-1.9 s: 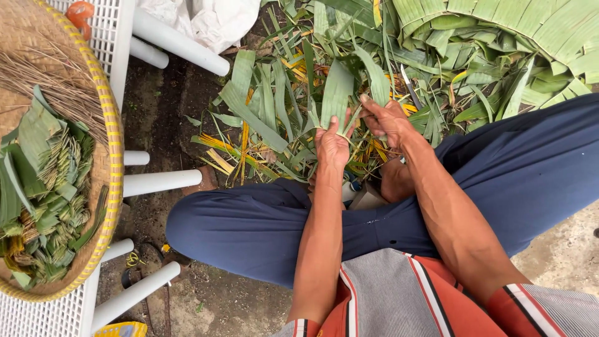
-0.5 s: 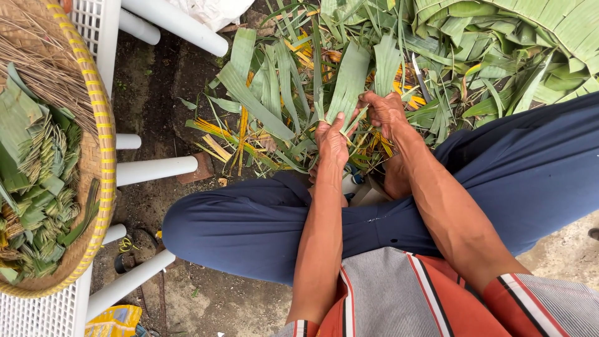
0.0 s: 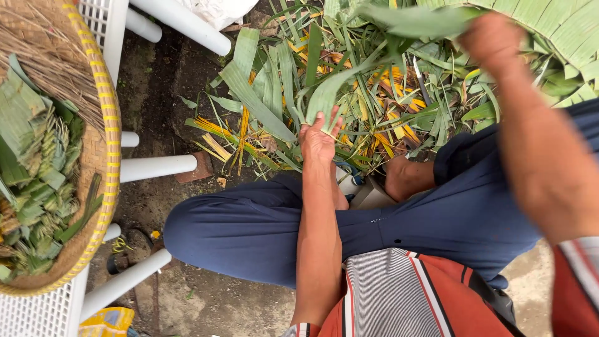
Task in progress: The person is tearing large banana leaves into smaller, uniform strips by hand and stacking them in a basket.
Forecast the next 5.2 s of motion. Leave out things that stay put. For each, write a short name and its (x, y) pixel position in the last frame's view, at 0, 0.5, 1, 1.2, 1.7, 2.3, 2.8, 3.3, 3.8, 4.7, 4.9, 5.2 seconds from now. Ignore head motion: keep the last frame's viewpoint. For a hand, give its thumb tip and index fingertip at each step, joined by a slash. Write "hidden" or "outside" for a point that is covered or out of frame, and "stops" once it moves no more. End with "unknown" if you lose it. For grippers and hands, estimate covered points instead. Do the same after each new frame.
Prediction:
split banana leaf section: (325, 95) (322, 85) (349, 84) (356, 88) (365, 86) (364, 92) (359, 98) (347, 80) (355, 85) (350, 100) (346, 101) (347, 91)
bunch of banana leaf strips: (426, 22) (411, 44) (393, 72) (394, 75) (402, 71) (396, 80) (527, 26) (453, 55) (397, 78) (376, 69) (371, 71) (373, 76)
left hand: (320, 115)/(314, 116) (319, 108)/(318, 108) (344, 106)/(344, 106) (349, 110)/(346, 108) (349, 108)/(351, 110) (346, 110)/(346, 111) (332, 119)/(336, 123) (335, 113)/(337, 114) (343, 111)/(340, 108) (358, 115)/(349, 107) (357, 115)/(349, 107) (348, 113)/(344, 112)
right hand: (459, 41)/(469, 40) (543, 1)/(527, 8) (376, 92)/(376, 104) (366, 102)/(375, 105) (377, 97)/(383, 95) (372, 100)/(376, 104) outside/(553, 11) (413, 76)/(410, 83) (371, 101)/(374, 103) (365, 101)/(369, 94) (354, 112)/(355, 107) (365, 108)/(363, 107)

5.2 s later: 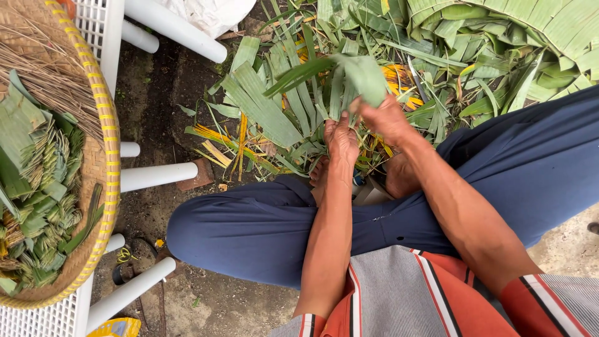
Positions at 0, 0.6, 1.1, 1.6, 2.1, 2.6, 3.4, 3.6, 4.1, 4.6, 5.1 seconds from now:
split banana leaf section: (341, 94) (345, 83) (347, 83) (349, 79) (348, 79) (348, 89) (347, 87) (344, 89) (338, 84) (341, 76) (340, 74)
bunch of banana leaf strips: (362, 77) (394, 78) (384, 76) (382, 72) (380, 72) (420, 42) (384, 72) (384, 69) (433, 42) (390, 35) (385, 24)
left hand: (342, 114)/(338, 114) (338, 107)/(337, 105) (346, 110)/(340, 106) (352, 109)/(343, 105) (353, 108)/(340, 104) (342, 113)/(336, 108) (346, 110)/(343, 115) (336, 109)/(342, 117) (340, 111)/(341, 110) (346, 99)/(344, 93) (337, 85)/(347, 89)
right hand: (357, 108)/(355, 107) (366, 96)/(370, 104) (357, 103)/(372, 117) (358, 99)/(368, 106) (359, 102)/(373, 112) (407, 53)/(413, 53) (361, 92)/(367, 99) (360, 95)/(368, 100) (414, 54)/(410, 57) (372, 54)/(371, 65) (362, 55)/(367, 61)

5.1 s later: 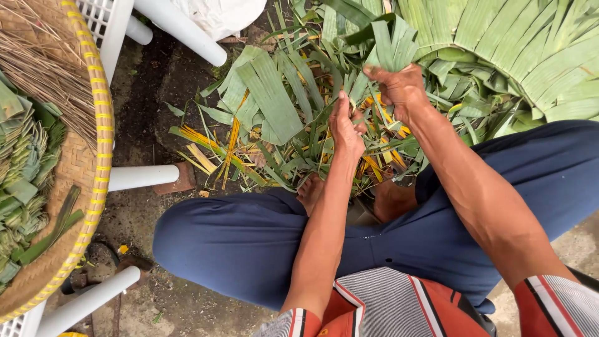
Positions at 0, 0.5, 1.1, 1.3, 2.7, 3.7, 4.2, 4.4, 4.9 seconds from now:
split banana leaf section: (344, 86) (301, 94) (289, 99) (291, 101) (339, 101) (365, 83) (358, 96) (357, 97) (334, 104)
bunch of banana leaf strips: (393, 45) outside (358, 84) (363, 95) (409, 77) (409, 80) (401, 86) (397, 87) (379, 95)
left hand: (341, 96)/(350, 101) (359, 111)/(366, 102) (357, 115)/(362, 112) (351, 115)/(356, 115) (333, 121)/(336, 107) (342, 120)/(341, 110) (340, 118)/(339, 109) (339, 119)/(338, 111) (324, 122)/(331, 119)
right hand: (369, 70)/(372, 77) outside (361, 119)/(372, 130) (363, 128)/(381, 134) (392, 89)/(382, 100) (376, 106)/(382, 101) (371, 109)/(379, 107) (366, 112)/(373, 109) (363, 125)/(363, 113)

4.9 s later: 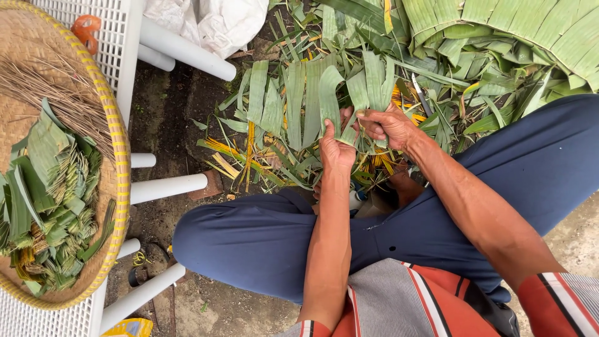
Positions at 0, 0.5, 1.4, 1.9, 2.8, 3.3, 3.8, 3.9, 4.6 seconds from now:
split banana leaf section: (333, 98) (330, 93) (297, 98) (326, 92) (360, 95) (359, 104) (330, 99) (339, 97) (343, 91)
bunch of banana leaf strips: (374, 84) (380, 84) (560, 20) (421, 52) (392, 66) (399, 52) (491, 31) (448, 42) (402, 60)
left hand: (327, 117)/(335, 113) (317, 119)/(325, 119) (291, 127)/(298, 126) (316, 108)/(329, 91) (353, 115)/(356, 107) (350, 117)/(352, 113) (318, 116)/(330, 105) (322, 114)/(335, 103) (343, 105)/(359, 101)
right hand: (361, 117)/(360, 105) (387, 95)/(370, 80) (557, 17)/(556, 26) (402, 81)/(396, 87) (372, 100)/(375, 100) (391, 67)/(394, 67) (431, 52)/(429, 60) (394, 70)/(394, 79) (384, 75)/(388, 77)

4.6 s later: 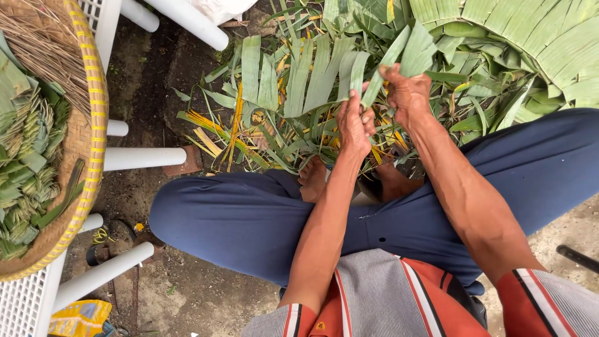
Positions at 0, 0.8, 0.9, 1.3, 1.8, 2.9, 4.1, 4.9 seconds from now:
split banana leaf section: (351, 77) (361, 82) (364, 82) (361, 78) (374, 77) (359, 73) (361, 74) (336, 77)
bunch of banana leaf strips: (414, 52) (397, 65) (398, 69) (487, 24) (406, 63) (409, 53) (415, 53) (548, 33)
left hand: (350, 91)/(366, 89) (361, 101)/(373, 106) (371, 104)/(380, 109) (368, 103)/(369, 92) (377, 108)/(382, 100) (364, 106)/(357, 88) (363, 105)/(359, 91) (340, 103)/(333, 90)
right hand: (393, 66)/(396, 69) (383, 77)/(382, 88) (380, 81)/(385, 90) (466, 25)/(463, 31) (382, 80)/(392, 85) (380, 88)/(387, 80) (374, 84)/(382, 82) (483, 45)/(477, 43)

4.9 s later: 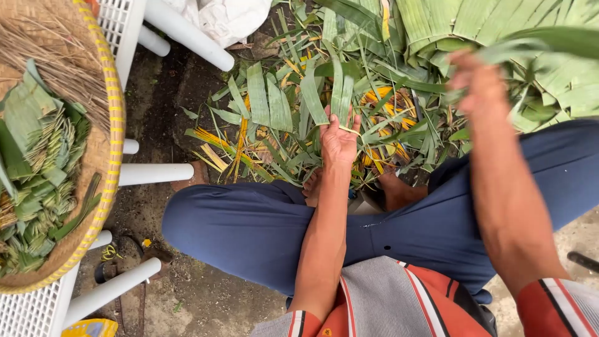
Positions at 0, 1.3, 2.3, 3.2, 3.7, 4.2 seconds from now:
split banana leaf section: (329, 94) (344, 86) (365, 79) (364, 92) (359, 90) (350, 88)
bunch of banana leaf strips: (519, 43) (383, 67) (399, 53) (393, 63) (395, 60) (525, 15)
left hand: (335, 117)/(328, 106) (354, 105)/(355, 104) (372, 102)/(380, 109) (362, 103)/(362, 103) (364, 102)/(364, 107) (332, 110)/(337, 111)
right hand: (463, 57)/(457, 56) (370, 86)/(371, 88) (384, 85)/(385, 78) (375, 96)/(376, 94) (380, 86)/(386, 85) (481, 30)/(479, 28)

